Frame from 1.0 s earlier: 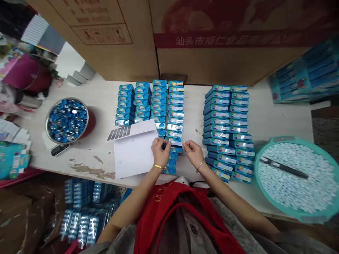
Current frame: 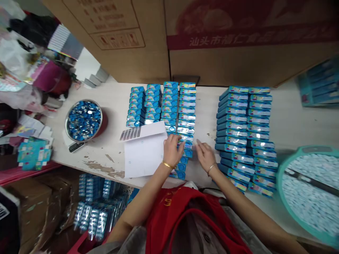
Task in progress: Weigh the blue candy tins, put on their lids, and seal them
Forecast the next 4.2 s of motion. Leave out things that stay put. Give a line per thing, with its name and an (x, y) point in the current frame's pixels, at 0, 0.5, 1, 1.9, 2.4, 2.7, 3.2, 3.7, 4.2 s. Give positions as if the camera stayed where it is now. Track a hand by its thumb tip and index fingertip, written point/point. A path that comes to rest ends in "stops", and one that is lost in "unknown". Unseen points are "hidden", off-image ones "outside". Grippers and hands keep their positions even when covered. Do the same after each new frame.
white sticker backing sheet: (144, 150) (148, 153) (152, 156) (148, 152) stops
shiny seal sticker strip: hidden hidden (143, 139) (187, 162) (191, 155) (192, 155) (190, 151) (186, 151) (183, 153)
left hand: (181, 141)/(179, 137) (138, 131)/(141, 129) (140, 134)/(144, 132) (183, 160)/(177, 160) (188, 153)/(183, 154) (187, 152)/(183, 153) (184, 150)/(183, 152) (182, 150)/(176, 143) (147, 131)/(146, 128)
right hand: (195, 145)/(192, 140) (151, 138)/(148, 134) (157, 141)/(154, 137) (194, 162)/(193, 166) (204, 154)/(197, 157) (198, 154)/(197, 158) (196, 152)/(198, 154) (196, 154)/(196, 149) (199, 158)/(200, 146)

